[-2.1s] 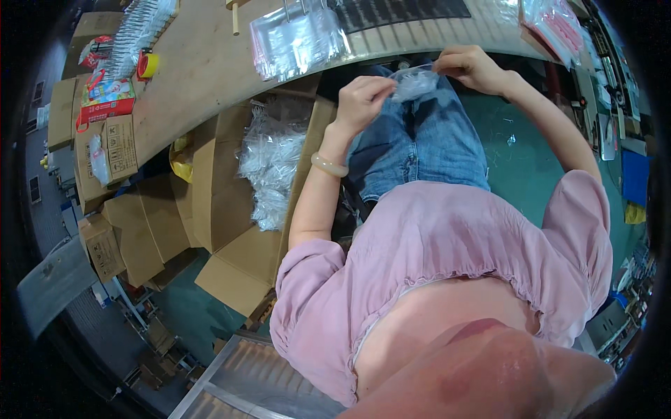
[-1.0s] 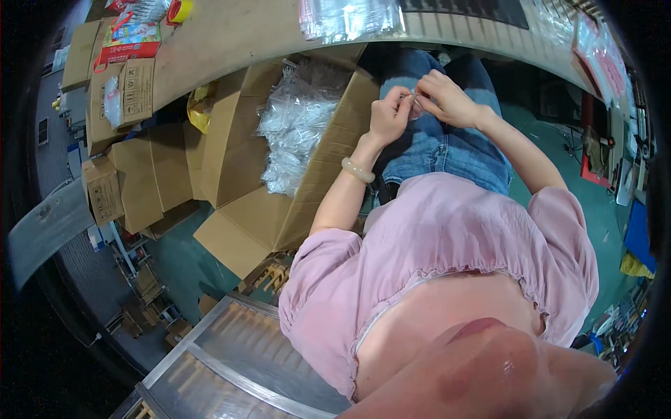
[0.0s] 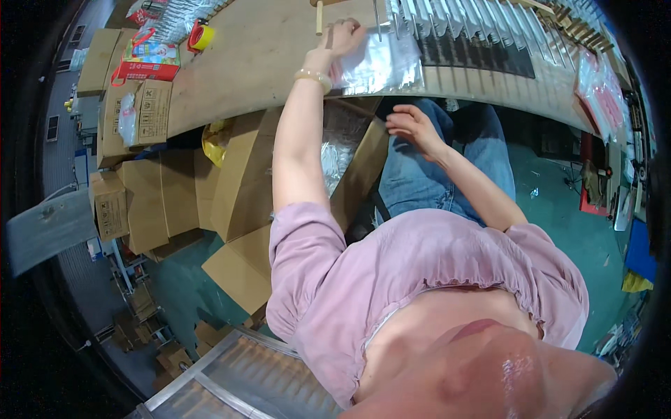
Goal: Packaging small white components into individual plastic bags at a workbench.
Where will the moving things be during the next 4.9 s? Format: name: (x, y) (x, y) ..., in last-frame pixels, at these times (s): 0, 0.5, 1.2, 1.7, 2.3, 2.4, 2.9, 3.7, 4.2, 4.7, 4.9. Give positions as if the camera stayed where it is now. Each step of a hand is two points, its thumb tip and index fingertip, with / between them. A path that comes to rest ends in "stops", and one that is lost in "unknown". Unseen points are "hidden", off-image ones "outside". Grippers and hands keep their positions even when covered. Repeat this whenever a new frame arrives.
stack of clear zip bags: (377, 61) (409, 124) (359, 65) stops
clear zip bag: hidden hidden hidden (360, 68) (441, 117) (453, 120) (475, 122) (470, 136) (482, 124) (483, 136) (483, 138)
bunch of small white components: hidden hidden hidden hidden hidden hidden hidden (521, 27) (544, 106) (490, 136) (489, 140)
left hand: (366, 34)/(361, 25) (376, 111)/(374, 109) (333, 79)/(323, 82) (367, 76)/(359, 73) (441, 134)/(436, 127) (454, 135)/(449, 128) (466, 118)/(467, 120) (453, 124)/(451, 123) (470, 120)/(470, 116) (480, 128)/(480, 126) (479, 129)/(480, 126)
right hand: (392, 116)/(390, 110) (414, 120)/(408, 113) (451, 92)/(443, 89) (435, 117)/(430, 114) (445, 126)/(444, 128) (454, 128)/(456, 133) (482, 122)/(481, 112) (500, 16)/(514, 13) (526, 101)/(530, 88) (496, 147)/(482, 127) (496, 150)/(484, 125)

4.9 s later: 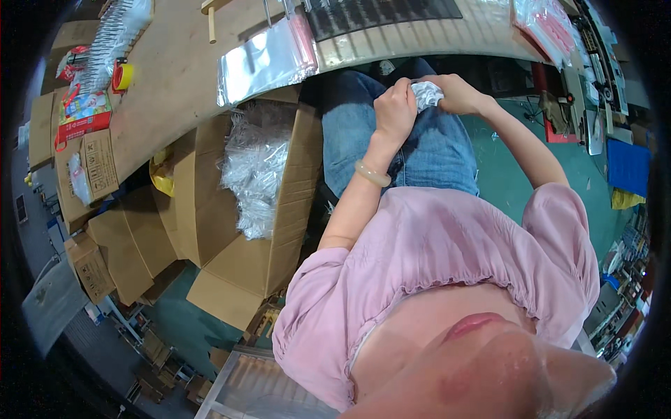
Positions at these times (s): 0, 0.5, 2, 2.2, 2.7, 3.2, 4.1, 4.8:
clear zip bag: (416, 94) (418, 99) (352, 121) (353, 122) (266, 155) hidden hidden hidden
bunch of small white components: (426, 94) (419, 101) (354, 124) (354, 126) hidden hidden hidden hidden
clear zip bag: hidden hidden hidden hidden hidden (274, 77) (379, 90) (382, 88)
left hand: (410, 86)/(410, 82) (409, 88)/(408, 83) (350, 117)/(351, 117) (341, 121)/(343, 120) (227, 145)/(212, 139) (296, 74)/(294, 71) (376, 90)/(378, 89) (367, 89)/(366, 88)
right hand: (435, 102)/(416, 80) (444, 95)/(423, 83) (359, 118)/(360, 113) (364, 118)/(365, 114) (389, 104)/(390, 102) (363, 97)/(364, 97) (385, 87)/(382, 89) outside

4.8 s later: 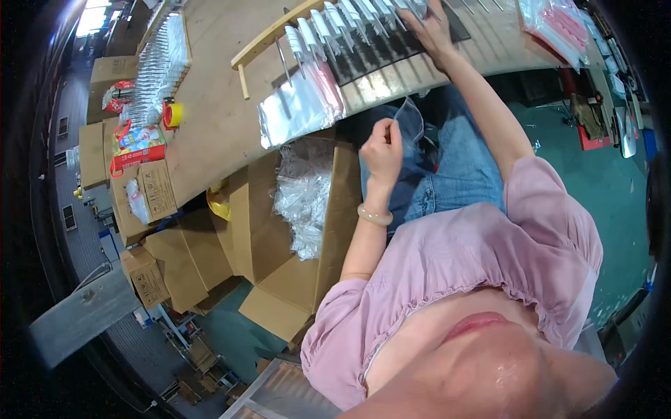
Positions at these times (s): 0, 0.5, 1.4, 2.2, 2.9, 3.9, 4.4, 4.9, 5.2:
clear zip bag: (409, 122) (419, 131) (433, 129) (426, 126) (394, 151) (310, 180) hidden hidden hidden
bunch of small white components: (412, 7) (425, 4) (446, 125) (427, 128) (391, 153) hidden hidden hidden hidden
clear zip bag: hidden hidden hidden hidden hidden hidden (321, 136) (382, 131) (398, 127)
left hand: (395, 125)/(393, 124) (407, 132)/(404, 127) (429, 120)/(428, 115) (410, 139)/(409, 128) (373, 153)/(375, 153) (285, 170)/(276, 165) (330, 123)/(328, 119) (387, 141)/(383, 135) (393, 126)/(395, 123)
right hand: (405, 6)/outside (409, 15)/outside (455, 126)/(436, 111) (454, 120)/(446, 114) (415, 143)/(414, 138) (415, 132)/(418, 130) (375, 126)/(377, 126) (382, 131)/(388, 136) (396, 121)/(395, 123)

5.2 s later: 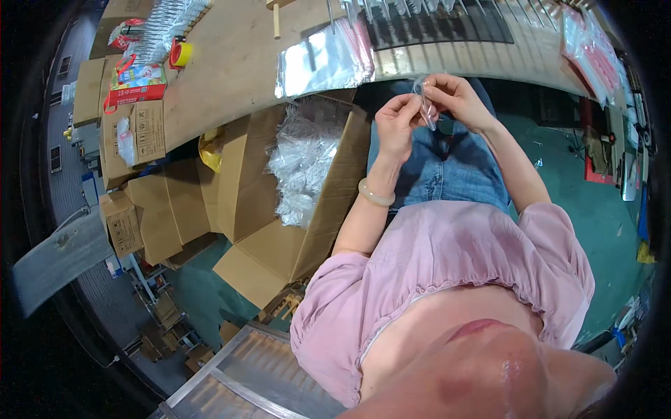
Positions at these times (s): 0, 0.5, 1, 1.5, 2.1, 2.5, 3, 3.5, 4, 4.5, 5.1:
clear zip bag: (425, 103) (417, 96) (419, 102) (425, 104) (418, 97) (435, 101) (437, 99) (445, 106) (433, 102) (431, 109) (413, 107)
bunch of small white components: outside outside outside outside (461, 24) (444, 109) (441, 102) (440, 117) (427, 113) (425, 125) (405, 128)
single small white component: hidden hidden hidden hidden hidden hidden (464, 119) (453, 148) hidden hidden hidden
left hand: (420, 101)/(422, 99) (402, 93)/(399, 91) (405, 104)/(403, 104) (412, 107)/(409, 106) (409, 99)/(407, 92) (426, 95)/(426, 92) (429, 92)/(430, 90) (433, 95)/(434, 92) (413, 90)/(413, 88) (416, 96)/(415, 92) (393, 113)/(394, 105)
right hand: (424, 96)/(422, 98) (444, 64)/(447, 45) outside outside (445, 29)/(459, 13) (456, 108)/(441, 88) (456, 112)/(437, 87) (464, 114)/(453, 97) (453, 147)/(447, 142) (456, 105)/(447, 90) (448, 97)/(442, 90)

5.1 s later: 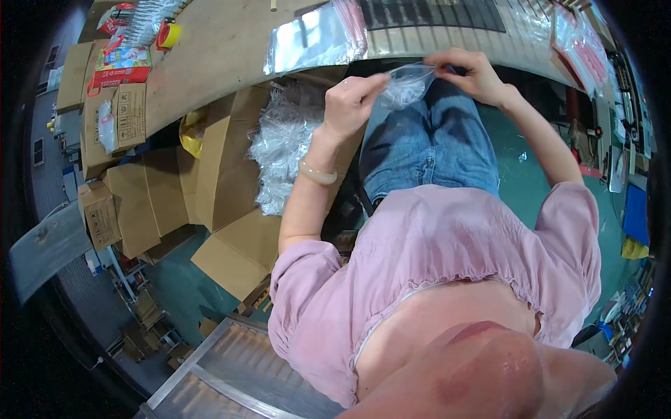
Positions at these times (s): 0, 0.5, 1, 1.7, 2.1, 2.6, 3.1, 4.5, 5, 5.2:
clear zip bag: (406, 86) (395, 96) (395, 112) hidden hidden hidden hidden hidden hidden hidden
bunch of small white components: (404, 92) (390, 101) (396, 115) hidden hidden hidden hidden hidden hidden hidden
clear zip bag: hidden hidden hidden (315, 41) (333, 83) (386, 79) (401, 75) (391, 81) (399, 92) (406, 92)
bunch of small white components: outside outside outside outside outside outside outside (400, 89) (406, 90) (407, 88)
left hand: (385, 90)/(387, 82) (376, 93)/(376, 85) (385, 103)/(385, 103) (321, 39)/(314, 35) (351, 74)/(351, 69) (391, 91)/(384, 84) (395, 74)/(397, 76) (382, 87)/(382, 82) (394, 87)/(394, 84) (396, 84)/(396, 82)
right hand: (441, 78)/(435, 71) (429, 88)/(430, 85) (401, 105)/(401, 100) (390, 105)/(392, 104) (383, 76)/(383, 77) (390, 83)/(394, 87) (405, 65)/(407, 68) (415, 90)/(407, 69) (418, 101)/(405, 88) (424, 99)/(410, 84)

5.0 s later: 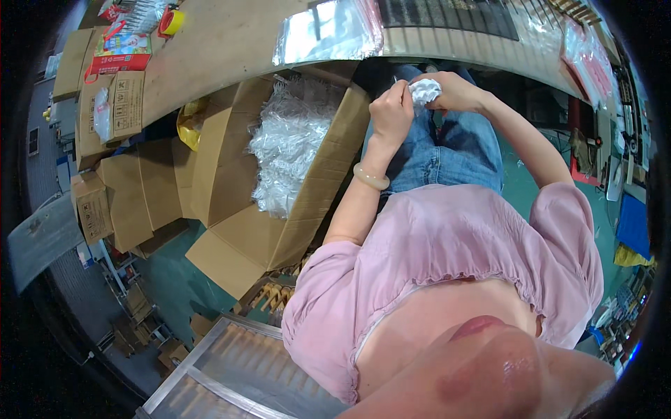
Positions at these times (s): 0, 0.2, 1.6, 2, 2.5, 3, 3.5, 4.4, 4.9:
clear zip bag: (411, 92) (417, 92) (414, 85) (403, 96) (396, 111) (306, 127) hidden hidden hidden
bunch of small white components: (425, 91) (426, 89) (417, 89) (403, 100) (400, 114) hidden hidden hidden hidden
clear zip bag: hidden hidden hidden hidden hidden hidden (332, 39) (400, 83) (367, 75)
left hand: (406, 87)/(406, 84) (408, 84)/(408, 82) (392, 88)/(388, 76) (382, 93)/(382, 90) (384, 105)/(386, 104) (285, 109)/(272, 102) (352, 43)/(349, 40) (392, 81)/(395, 80) (352, 76)/(348, 75)
right hand: (429, 103)/(416, 89) (435, 101)/(421, 85) (445, 74)/(442, 69) (436, 90)/(436, 87) (409, 107)/(409, 102) (431, 88)/(433, 86) (403, 79)/(403, 79) (403, 76)/(407, 81) (404, 51)/(408, 27)

